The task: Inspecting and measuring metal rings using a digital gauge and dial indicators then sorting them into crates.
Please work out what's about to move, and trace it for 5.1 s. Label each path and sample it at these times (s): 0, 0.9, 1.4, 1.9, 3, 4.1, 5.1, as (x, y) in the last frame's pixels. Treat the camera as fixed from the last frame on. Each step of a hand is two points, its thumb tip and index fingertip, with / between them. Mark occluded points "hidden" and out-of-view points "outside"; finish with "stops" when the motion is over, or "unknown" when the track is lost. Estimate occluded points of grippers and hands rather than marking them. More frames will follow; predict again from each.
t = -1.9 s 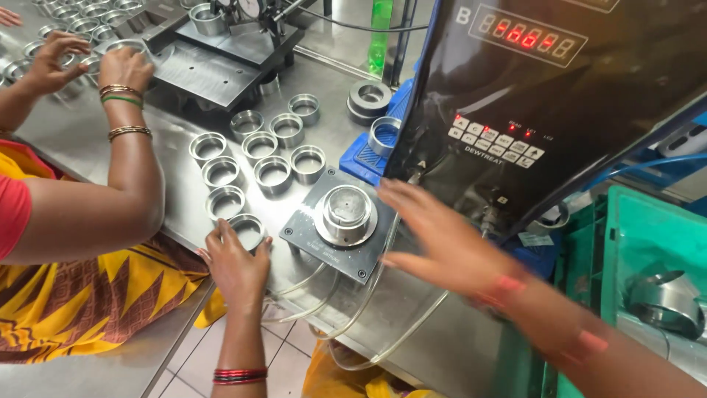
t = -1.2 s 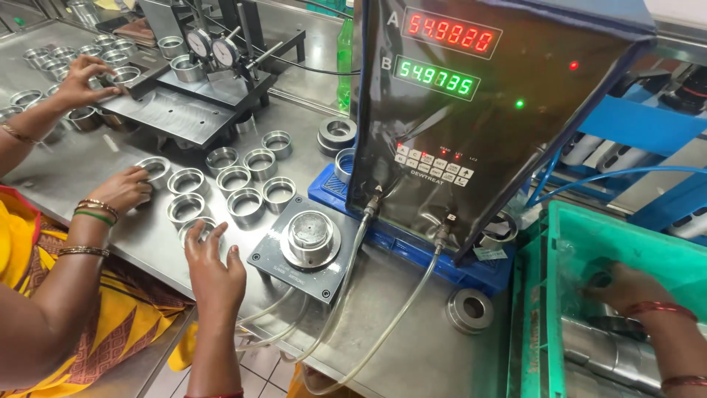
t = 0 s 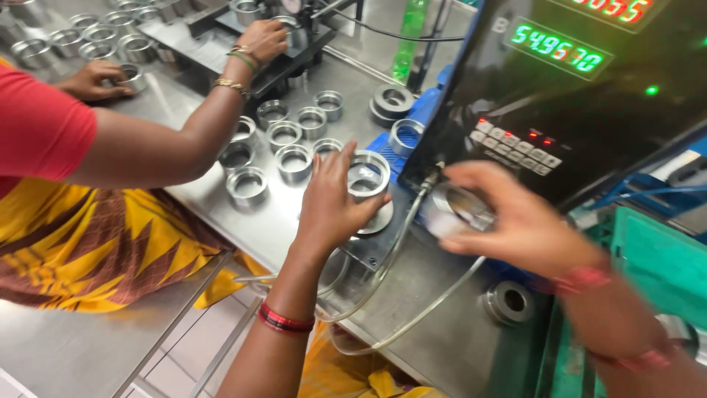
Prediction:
shiny metal ring: (366, 175) (262, 204) (237, 169) stops
shiny metal ring: (458, 212) (360, 203) (360, 203) (360, 203) (250, 211) (230, 174) (230, 174)
shiny metal ring: hidden hidden (648, 334) (687, 300) (347, 193) (360, 204) (292, 177)
shiny metal ring: hidden hidden hidden hidden hidden (671, 354) (369, 191)
left hand: (385, 199)/(350, 142) (286, 220)/(231, 190) (271, 204)/(261, 179) (356, 214)/(333, 175) (278, 224)/(235, 195) (269, 200)/(273, 182) (315, 199)/(270, 158)
right hand: (454, 250)/(451, 188) (533, 281)/(521, 253) (654, 351)/(641, 313) (698, 308)/(688, 302) (350, 224)/(339, 169) (681, 378)/(657, 325) (358, 222)/(360, 167)

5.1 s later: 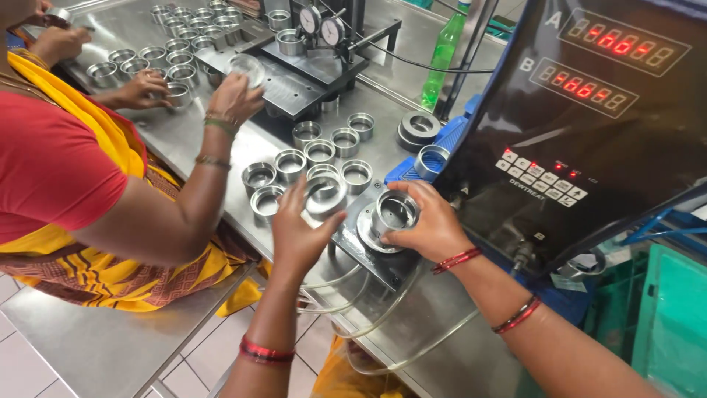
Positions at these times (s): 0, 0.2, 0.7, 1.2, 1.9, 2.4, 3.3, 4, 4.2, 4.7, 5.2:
shiny metal ring: (325, 195) (293, 226) (291, 223) (308, 216) (308, 216) (308, 216) (308, 216) (308, 216) (308, 216) hidden hidden
shiny metal ring: (397, 211) (389, 213) (388, 224) (388, 224) (394, 219) (304, 214) (305, 217) (323, 219) (323, 219) hidden hidden
shiny metal ring: hidden hidden hidden (670, 376) (683, 304) (394, 215) (391, 224) (391, 224) (392, 227) (345, 194) (297, 246)
shiny metal ring: hidden hidden hidden hidden hidden hidden hidden (670, 361) outside (412, 224) (391, 219)
left hand: (346, 217)/(305, 176) (313, 242)/(272, 211) (302, 242)/(261, 210) (303, 219)/(277, 175) (404, 246)/(375, 176) (326, 232)/(288, 197) (309, 235)/(294, 202) (396, 239)/(374, 200) (409, 257)/(388, 198) (369, 216)/(330, 171) (318, 261)/(280, 226)
right hand: (386, 242)/(390, 189) (378, 241)/(382, 190) (616, 334)/(608, 319) outside/(665, 348) (664, 343)/(664, 273) (382, 242)/(390, 193) (699, 394)/(694, 366) (666, 380)/(671, 334) outside (401, 253)/(411, 199) (397, 258)/(406, 194)

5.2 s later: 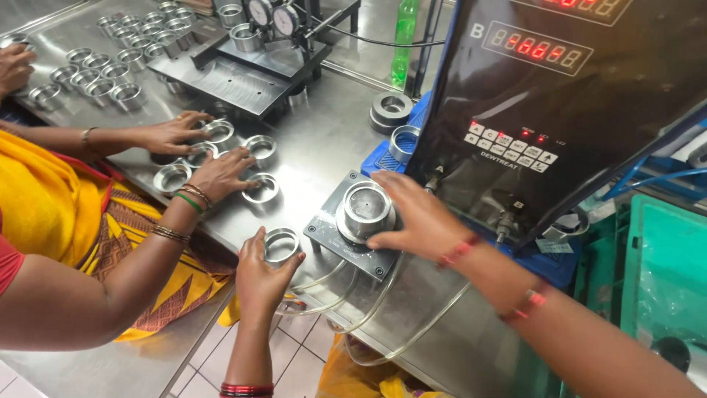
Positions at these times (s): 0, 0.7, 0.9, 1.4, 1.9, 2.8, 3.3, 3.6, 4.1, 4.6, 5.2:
shiny metal ring: (279, 245) (287, 155) stops
shiny metal ring: (366, 206) (376, 207) (376, 211) (372, 213) (372, 213) (265, 230) (286, 205) (263, 178) stops
shiny metal ring: hidden (678, 371) (684, 373) (682, 350) outside (363, 204) (374, 215) (374, 215) (372, 216) (339, 179) (278, 225)
shiny metal ring: hidden hidden hidden hidden hidden hidden hidden hidden (681, 312) (403, 201) (363, 206)
left hand: (303, 257)/(261, 228) (403, 221)/(373, 174) (400, 228)/(381, 182) (309, 212)/(301, 191) (364, 224)/(338, 187) (292, 240)/(250, 214) (292, 224)/(277, 192) (282, 219)/(292, 185) (379, 234)/(354, 187) (366, 202)/(328, 156) (299, 237)/(263, 207)
right hand: (376, 244)/(377, 179) (676, 356)/(672, 317) (680, 383)/(662, 329) (690, 370)/(676, 319) (694, 331)/outside (352, 233)/(360, 180) (624, 311)/(627, 292) (632, 372)/(620, 324) (667, 343)/(680, 295) (394, 236)/(398, 179) (362, 243)/(370, 179)

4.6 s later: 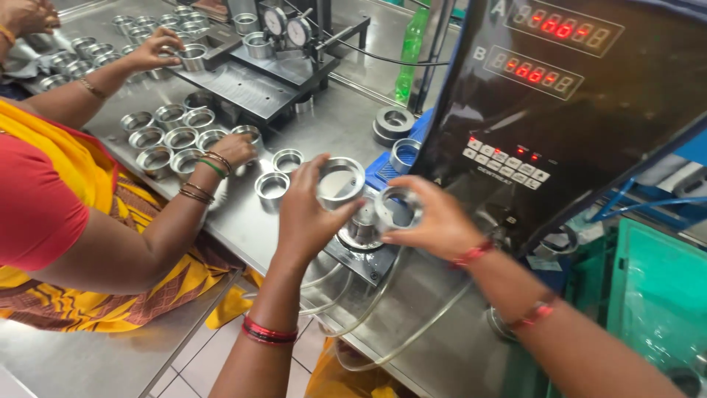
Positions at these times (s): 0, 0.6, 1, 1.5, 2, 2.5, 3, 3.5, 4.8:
shiny metal ring: (339, 182) (275, 223) (269, 200) (259, 183) stops
shiny metal ring: (398, 209) (359, 212) (360, 220) (360, 220) (364, 210) (259, 225) (268, 219) (250, 195) (250, 195)
shiny metal ring: hidden hidden hidden (665, 373) (539, 240) (361, 208) (359, 222) (359, 222) (260, 237)
shiny metal ring: hidden hidden hidden hidden hidden hidden hidden outside (355, 207)
left hand: (363, 207)/(330, 160) (294, 240)/(261, 208) (276, 224)/(260, 194) (309, 220)/(316, 182) (378, 236)/(356, 178) (288, 239)/(244, 209) (290, 238)/(252, 206) (269, 212)/(273, 189) (283, 250)/(244, 218)
right hand: (388, 240)/(395, 187) (356, 246)/(368, 186) outside/(678, 348) outside/(665, 337) (522, 283)/(518, 209) (350, 239)/(354, 187) (534, 306)/(539, 273) outside/(684, 368) (349, 236)/(353, 187)

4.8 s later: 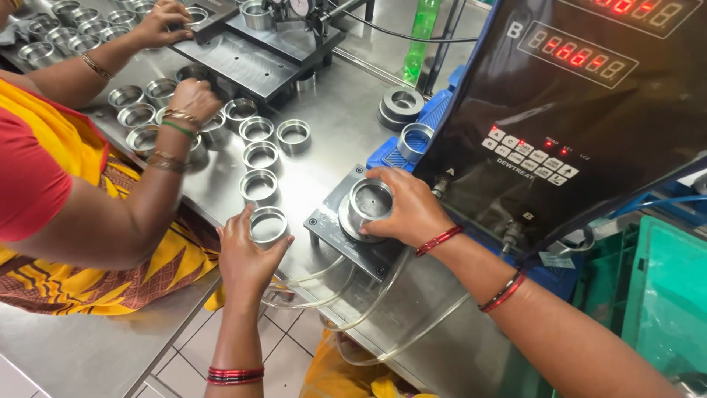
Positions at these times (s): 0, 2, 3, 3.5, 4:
shiny metal ring: (267, 226) (251, 195) stops
shiny metal ring: (371, 199) (379, 211) (287, 231) (285, 204) (285, 204)
shiny metal ring: hidden outside (375, 204) (371, 219) (371, 219)
left hand: (291, 240)/(251, 205) (395, 241)/(365, 170) (312, 243)/(273, 211) (334, 222)/(317, 181) (275, 195)/(237, 169)
right hand: (364, 229)/(369, 176) (698, 347)/outside (365, 235)/(374, 177) (518, 302)/(516, 274) unknown

